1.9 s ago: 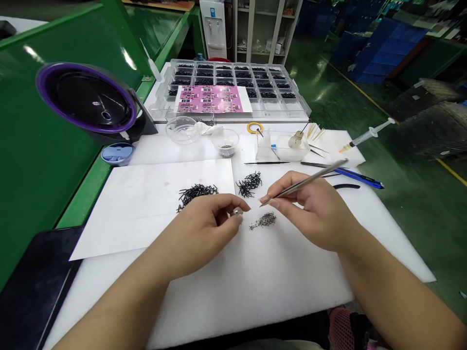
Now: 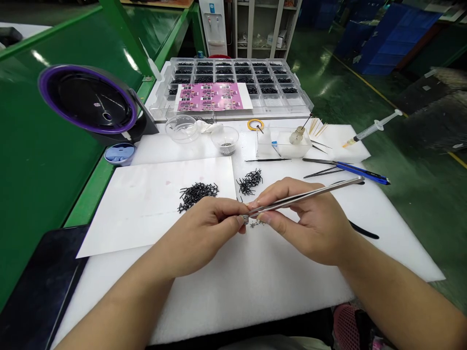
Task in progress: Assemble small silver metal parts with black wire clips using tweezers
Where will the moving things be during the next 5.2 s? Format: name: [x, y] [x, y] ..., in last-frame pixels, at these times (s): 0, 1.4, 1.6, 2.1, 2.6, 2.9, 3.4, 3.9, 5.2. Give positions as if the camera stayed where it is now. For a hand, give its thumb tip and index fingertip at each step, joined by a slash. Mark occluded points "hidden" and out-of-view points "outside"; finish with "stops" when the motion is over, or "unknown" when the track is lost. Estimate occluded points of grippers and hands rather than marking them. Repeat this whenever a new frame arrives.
steel tweezers: [306, 195] [293, 181] [289, 183] [288, 185] [287, 185] [287, 184] [292, 181] [299, 194] [307, 195]
left hand: [245, 218]/[252, 234] [239, 211]/[252, 217] [241, 212]/[253, 216] [244, 215]/[253, 219] [244, 216]/[254, 219] [243, 216]/[254, 220] [246, 219]/[254, 214] [250, 223]/[245, 238] [249, 217]/[255, 233]
right hand: [261, 218]/[257, 213] [277, 202]/[275, 203] [276, 202]/[273, 204] [275, 202]/[270, 206] [275, 202]/[270, 206] [275, 202]/[270, 206] [273, 203]/[269, 204] [264, 213]/[258, 213] [264, 215]/[255, 209]

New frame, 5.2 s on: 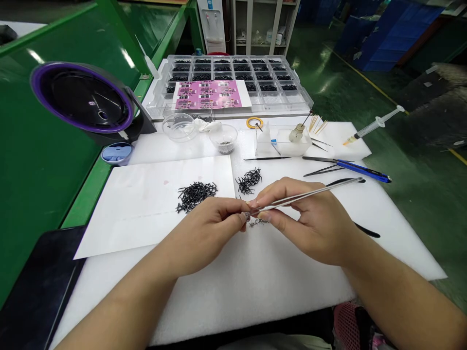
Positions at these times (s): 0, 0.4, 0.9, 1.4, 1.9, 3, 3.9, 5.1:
steel tweezers: [306, 194] [305, 195] [317, 178] [288, 183] [288, 184] [305, 190] [298, 195] [282, 189]
left hand: [248, 217]/[254, 233] [250, 215]/[251, 230] [245, 217]/[259, 224] [242, 217]/[254, 217] [243, 218]/[254, 217] [254, 219]/[260, 218] [255, 221]/[262, 225] [250, 218]/[256, 212]
right hand: [263, 214]/[254, 209] [262, 214]/[252, 208] [271, 203]/[268, 198] [274, 201]/[271, 204] [274, 202]/[270, 206] [266, 209]/[262, 206] [261, 212]/[259, 209] [281, 190]/[274, 193]

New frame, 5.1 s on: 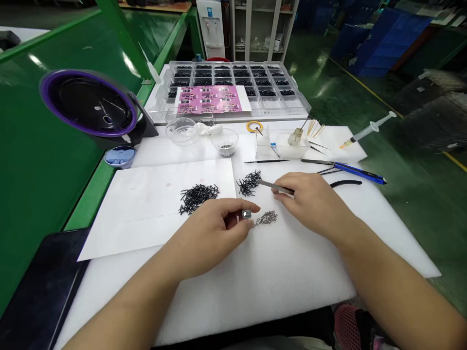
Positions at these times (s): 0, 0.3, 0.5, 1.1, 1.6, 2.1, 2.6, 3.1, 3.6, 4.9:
steel tweezers: [282, 191] [276, 191] [286, 189] [265, 227] [299, 174] [272, 178] [268, 180] [265, 183] [268, 176] [277, 201]
small silver metal block: [247, 214] [246, 212] [246, 214] [247, 216] [246, 214] [251, 227] [253, 228] [252, 224] [249, 217] [251, 209]
left hand: [251, 219]/[256, 214] [250, 218]/[258, 213] [252, 218]/[257, 212] [252, 223]/[248, 235] [249, 219]/[258, 213] [252, 232]/[256, 231] [256, 234]/[259, 233] [255, 230]/[259, 229] [256, 221]/[255, 218] [256, 215]/[260, 215]
right hand: [280, 192]/[274, 195] [276, 194]/[270, 195] [270, 197]/[264, 197] [261, 215]/[250, 216] [288, 184]/[284, 184] [265, 177]/[261, 178] [262, 182]/[262, 179] [264, 184]/[256, 179] [263, 178]/[259, 179] [272, 203]/[253, 194]

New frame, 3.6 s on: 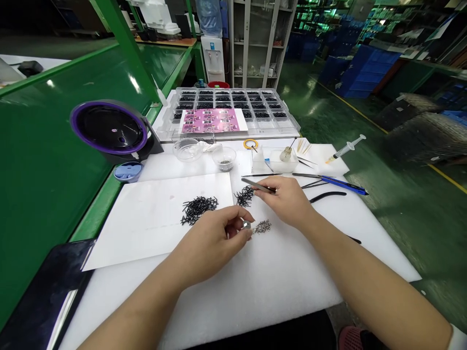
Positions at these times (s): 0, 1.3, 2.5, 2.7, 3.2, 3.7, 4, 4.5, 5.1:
steel tweezers: [263, 189] [270, 211] [280, 212] [282, 214] [278, 212] [277, 213] [278, 211] [278, 214] [282, 209]
small silver metal block: [247, 226] [248, 219] [249, 216] [249, 216] [249, 215] [249, 216] stops
left hand: [252, 229]/[252, 227] [253, 223]/[256, 224] [254, 220]/[257, 226] [252, 221]/[259, 225] [254, 219]/[260, 217] [252, 221]/[259, 217] [252, 221]/[260, 217] [253, 223]/[261, 217] [254, 223]/[261, 221]
right hand: [259, 190]/[255, 191] [267, 213]/[250, 204] [265, 214]/[250, 207] [264, 215]/[248, 207] [264, 216]/[246, 206] [264, 215]/[246, 207] [262, 216]/[245, 207] [264, 218]/[245, 208] [257, 215]/[247, 212]

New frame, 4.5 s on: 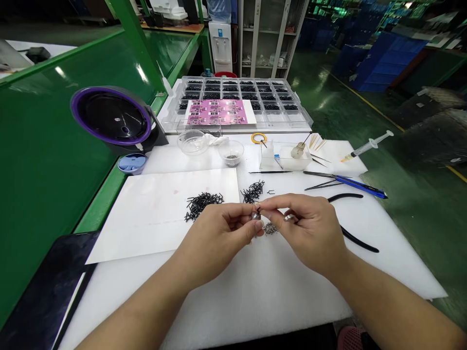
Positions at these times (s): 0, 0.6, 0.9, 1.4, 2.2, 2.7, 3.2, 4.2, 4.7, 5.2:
steel tweezers: [290, 217] [294, 211] [290, 217] [284, 219] [285, 199] [304, 193] [325, 184] [289, 205] stops
small silver metal block: [256, 215] [255, 219] [255, 220] [254, 220] hidden hidden [290, 200] hidden hidden hidden
left hand: [261, 224]/[270, 218] [262, 225]/[269, 222] [262, 227]/[268, 224] [262, 224]/[266, 224] [249, 211]/[261, 210] [198, 201]/[201, 207] [246, 213]/[253, 211] [248, 214]/[249, 207] [250, 218]/[250, 210] [250, 219]/[250, 211]
right hand: [273, 219]/[254, 209] [266, 216]/[256, 212] [268, 219]/[254, 213] [267, 219]/[255, 213] [259, 211]/[255, 212] [291, 194]/[298, 209] [295, 194]/[288, 191] [277, 221]/[269, 221] stops

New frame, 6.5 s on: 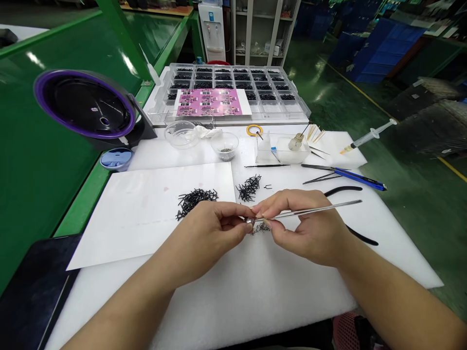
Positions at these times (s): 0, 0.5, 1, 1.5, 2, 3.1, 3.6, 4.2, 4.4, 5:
steel tweezers: [306, 211] [305, 217] [287, 199] [286, 201] [286, 201] [301, 222] [284, 247] [293, 253] [284, 253] [283, 266]
small silver metal block: [249, 221] [247, 220] [237, 213] [241, 216] [241, 217] [239, 211] stops
pile of tiny silver pins: [261, 227] [261, 227] [261, 227] [261, 227] [261, 227] [261, 227] [263, 226] [268, 222] [268, 221] [272, 224]
left hand: [254, 225]/[265, 219] [254, 222]/[265, 219] [241, 213]/[246, 209] [245, 219]/[249, 213] [245, 220]/[248, 213] [242, 212]/[244, 208] stops
right hand: [269, 224]/[265, 221] [268, 225]/[262, 222] [271, 217]/[264, 218] [271, 218]/[263, 219] [272, 218]/[263, 219] [297, 221]/[268, 214] [297, 245]/[270, 216] [306, 257]/[277, 222] [300, 259]/[270, 223] [297, 270]/[269, 229]

